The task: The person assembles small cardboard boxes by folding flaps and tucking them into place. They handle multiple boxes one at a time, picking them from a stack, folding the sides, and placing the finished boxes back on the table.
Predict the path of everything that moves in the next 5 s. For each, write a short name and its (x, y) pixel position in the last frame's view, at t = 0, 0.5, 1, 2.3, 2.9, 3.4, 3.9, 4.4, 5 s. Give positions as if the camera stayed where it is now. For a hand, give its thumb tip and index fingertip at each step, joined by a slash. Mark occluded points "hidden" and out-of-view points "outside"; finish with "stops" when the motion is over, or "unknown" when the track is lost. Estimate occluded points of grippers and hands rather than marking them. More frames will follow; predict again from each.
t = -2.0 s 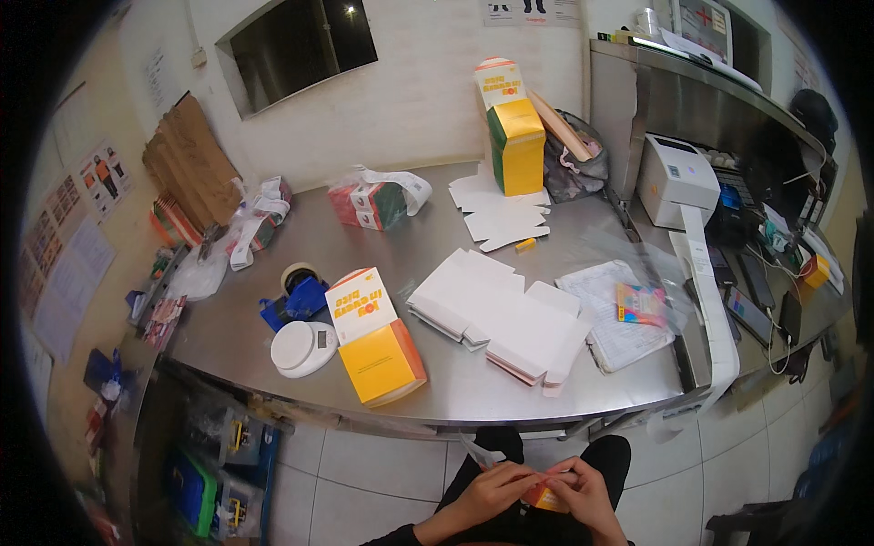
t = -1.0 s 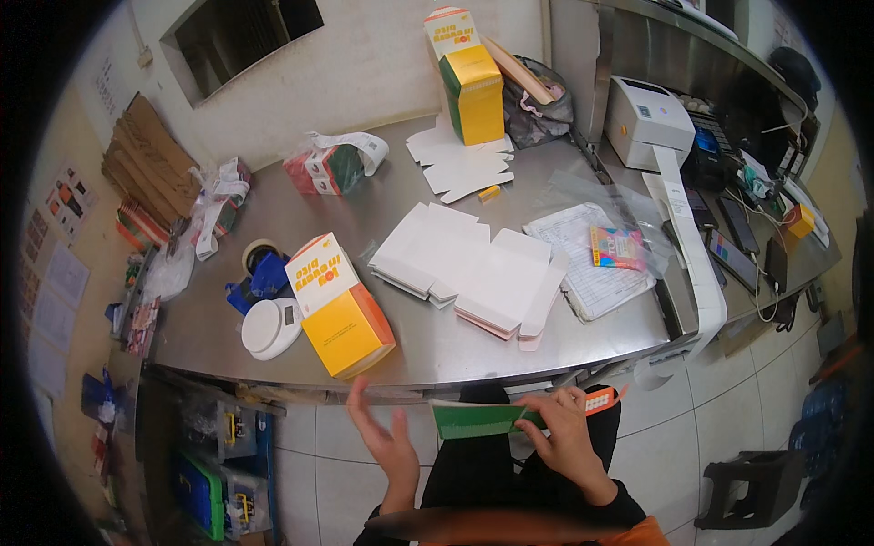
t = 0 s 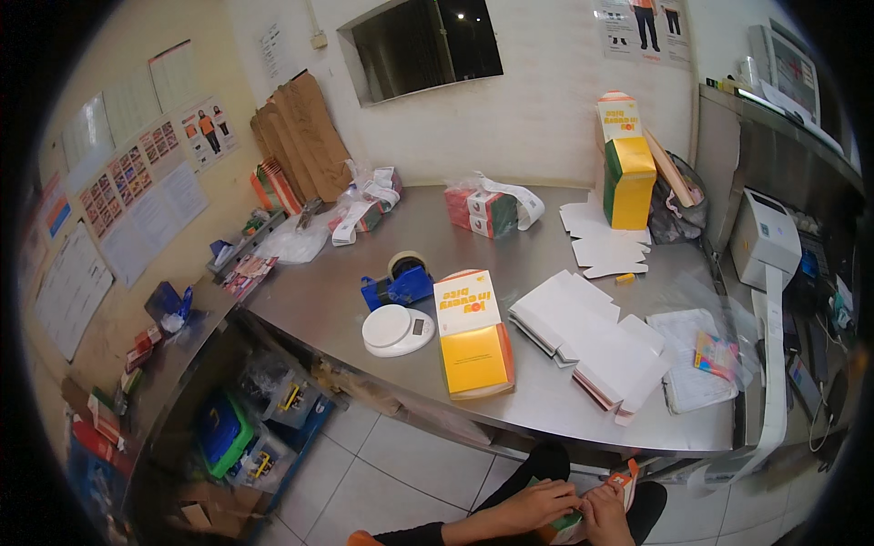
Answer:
small printed cardboard box (white, yellow, green, orange): (582, 511) (589, 512) (603, 508) (516, 510) (547, 490) (544, 492) (548, 513) (573, 503) (558, 513)
left hand: (565, 514)/(577, 506) (564, 517)/(576, 506) (566, 520)/(571, 514) (562, 545)/(570, 530) (573, 543)/(575, 533) outside/(574, 538) (564, 500)/(562, 489) (570, 501)/(565, 501) (571, 518)/(569, 514)
right hand: (586, 504)/(580, 503) (583, 507)/(581, 505) (585, 512)/(580, 509) (584, 544)/outside (576, 541)/(587, 536) outside (575, 529)/(576, 519) (581, 511)/(586, 511) (574, 522)/(582, 517)

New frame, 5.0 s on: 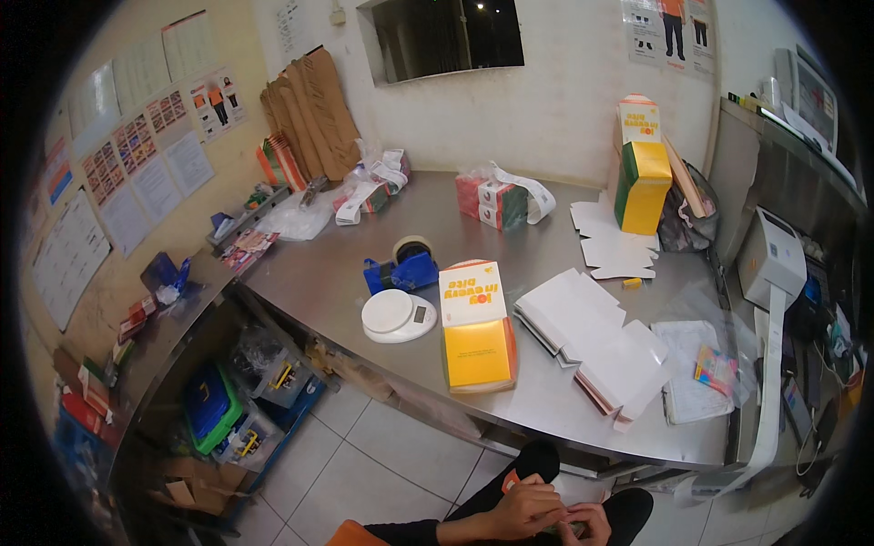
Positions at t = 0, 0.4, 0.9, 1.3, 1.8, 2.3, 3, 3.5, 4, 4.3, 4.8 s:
small printed cardboard box (white, yellow, green, orange): (549, 511) (538, 510) (565, 497) (533, 480) (535, 483) (551, 480) (533, 496) (543, 514) (523, 499) (551, 511) (544, 517)
left hand: (562, 517)/(560, 513) (558, 530)/(571, 510) (556, 497)/(552, 465) (561, 504)/(566, 490) (563, 514)/(575, 503) (558, 519)/(576, 507) (543, 541)/(567, 532) outside outside/(554, 543) (536, 487)/(550, 494) (544, 490)/(550, 481)
right hand: (563, 521)/(573, 516) (556, 524)/(546, 512) (606, 494)/(592, 480) (585, 492)/(580, 493) (578, 505)/(567, 501) (575, 518)/(564, 515) (563, 536)/(552, 520) (559, 526)/(557, 507) (572, 516)/(581, 495) (573, 509)/(577, 491) (578, 492)/(574, 485)

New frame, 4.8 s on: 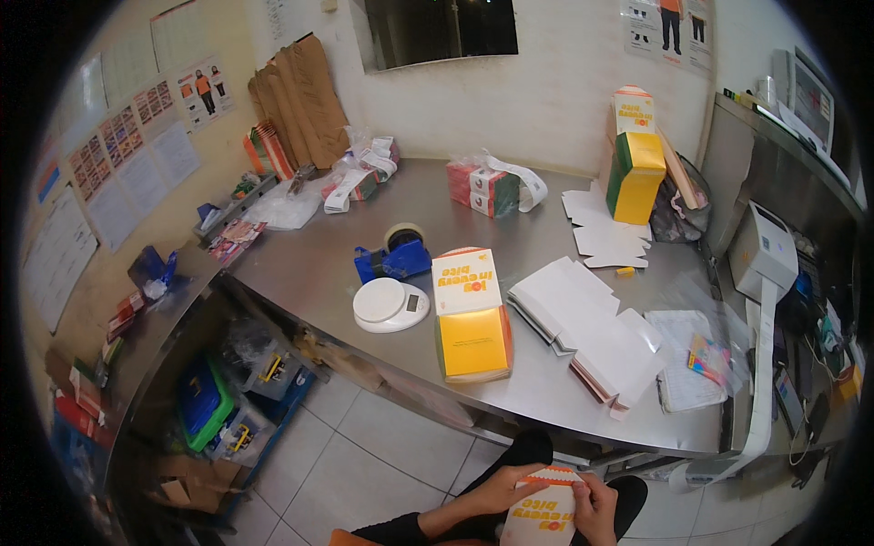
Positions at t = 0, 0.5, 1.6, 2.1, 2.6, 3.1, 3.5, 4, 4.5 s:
small printed cardboard box (white, yellow, green, orange): (542, 509) (566, 466) (467, 287) (462, 286) (463, 297) (467, 297) (465, 297) (466, 283) (466, 283)
small printed cardboard box (white, yellow, green, orange): (586, 328) (586, 328) (586, 328) (586, 328) (586, 328) (589, 323) (590, 317) (612, 280) (644, 515)
left hand: (542, 483)/(548, 473) (533, 486)/(543, 454) (467, 318)/(449, 313) (471, 306)/(473, 271) (496, 293)/(499, 276) (494, 293)/(495, 268) (489, 295)/(494, 272) (531, 266)/(538, 207) (630, 503)/(626, 494)
right hand: (576, 484)/(572, 478) (573, 477)/(577, 465) (493, 297)/(501, 278) (468, 302)/(474, 302) (453, 328)/(464, 309) (537, 329)/(549, 309) (540, 321)/(546, 313) (611, 306)/(613, 290) (645, 518)/(648, 515)

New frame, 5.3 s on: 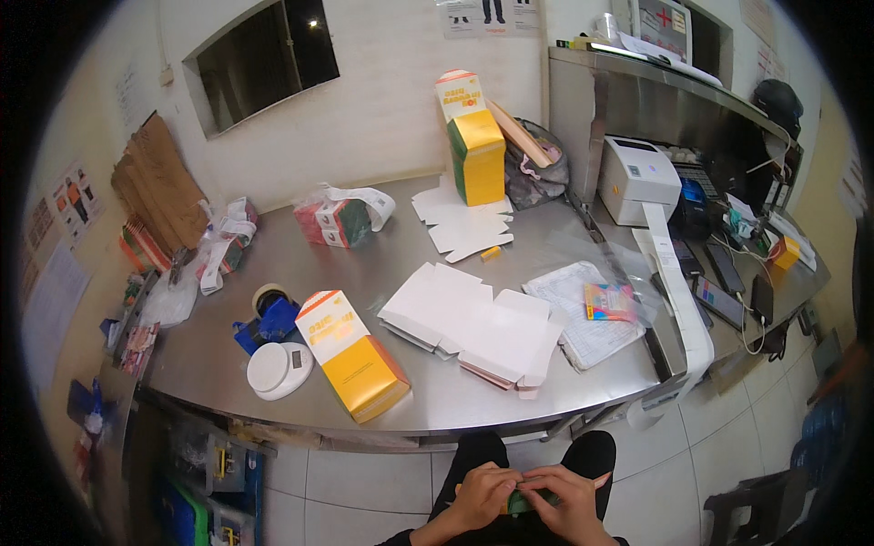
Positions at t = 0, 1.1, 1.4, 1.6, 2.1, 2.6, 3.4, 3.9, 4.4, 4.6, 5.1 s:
small printed cardboard box (white, yellow, green, orange): (523, 500) (536, 468) (553, 484) (537, 474) (533, 497) (537, 507) (487, 462) (526, 467) (547, 493) (553, 497) (548, 474)
left hand: (511, 484)/(521, 481) (532, 502)/(536, 479) (540, 511)/(553, 498) (532, 493)/(542, 482) (522, 500)/(528, 493) (517, 507)/(525, 502) (415, 443)/(438, 428) (495, 475)/(498, 458) (531, 499)/(538, 489) (533, 495)/(539, 488) (524, 507)/(533, 500)
right hand: (531, 494)/(529, 485) (538, 474)/(542, 453) (550, 476)/(553, 468) (542, 478)/(548, 472) (538, 493)/(530, 488) (533, 503)/(527, 496) (539, 489)/(548, 464) (540, 480)/(548, 473) (538, 492)/(533, 488) (535, 492)/(528, 492) (547, 498)/(544, 489)

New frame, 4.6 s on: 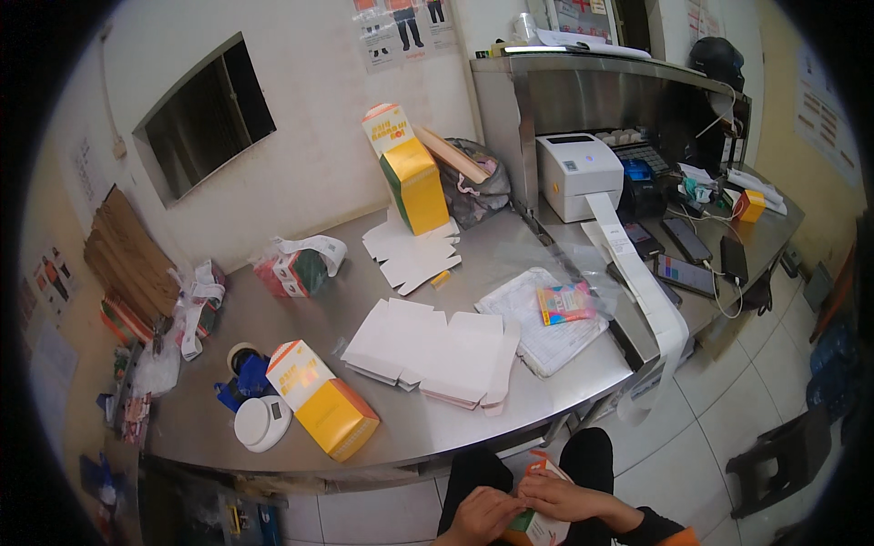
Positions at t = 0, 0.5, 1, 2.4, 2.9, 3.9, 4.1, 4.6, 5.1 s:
small printed cardboard box (white, yellow, green, orange): (541, 505) (534, 483) (513, 453) (479, 512) (502, 516) (517, 488) (511, 491) (506, 501) (509, 485)
left hand: (521, 507)/(524, 499) (519, 518)/(525, 510) (494, 537)/(491, 511) (516, 532)/(519, 520) (515, 532)/(516, 526) (519, 503)/(515, 477) (493, 491)/(485, 469) (485, 489)/(489, 484) (501, 493)/(490, 495)
right hand: (523, 503)/(519, 503) (538, 506)/(533, 498) (564, 479)/(550, 466) (538, 530)/(530, 527) (537, 521)/(537, 513) (542, 514)/(542, 514) (537, 518)/(544, 512) (549, 544)/(543, 528) (525, 499)/(524, 497)

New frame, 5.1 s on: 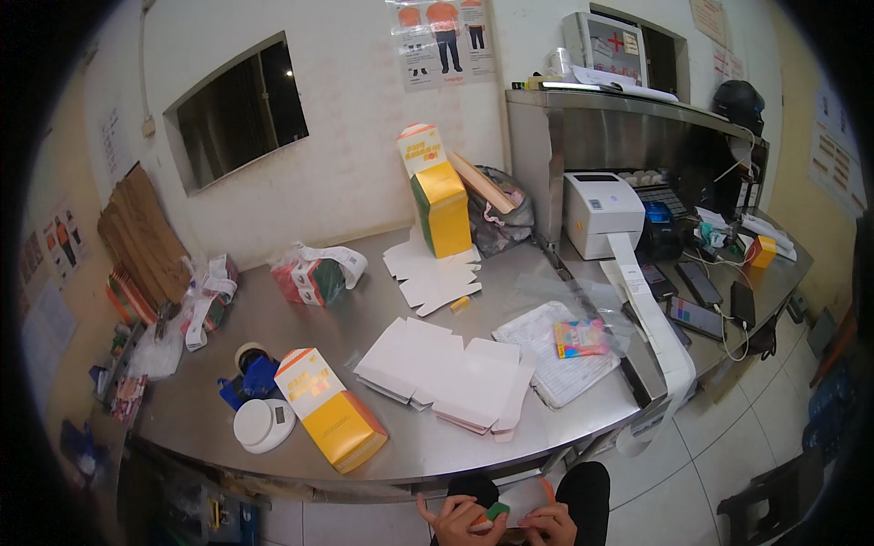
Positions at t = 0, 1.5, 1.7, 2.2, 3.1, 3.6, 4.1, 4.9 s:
small printed cardboard box (white, yellow, green, orange): (511, 511) (507, 522) (492, 518) (467, 520) (505, 512) (495, 524) (494, 526) (471, 534)
left hand: (502, 517)/(491, 519) (502, 539)/(498, 523) (494, 519)/(469, 496) (493, 525)/(485, 515) outside/(518, 541) outside/(525, 545) outside/(530, 540) (510, 545)/(519, 545)
right hand: (526, 525)/(525, 523) (511, 536)/(505, 539) (527, 517)/(519, 521) (508, 518)/(504, 510) (524, 540)/(515, 535) (528, 541)/(520, 539) (531, 540)/(521, 535) (534, 545)/(525, 535)

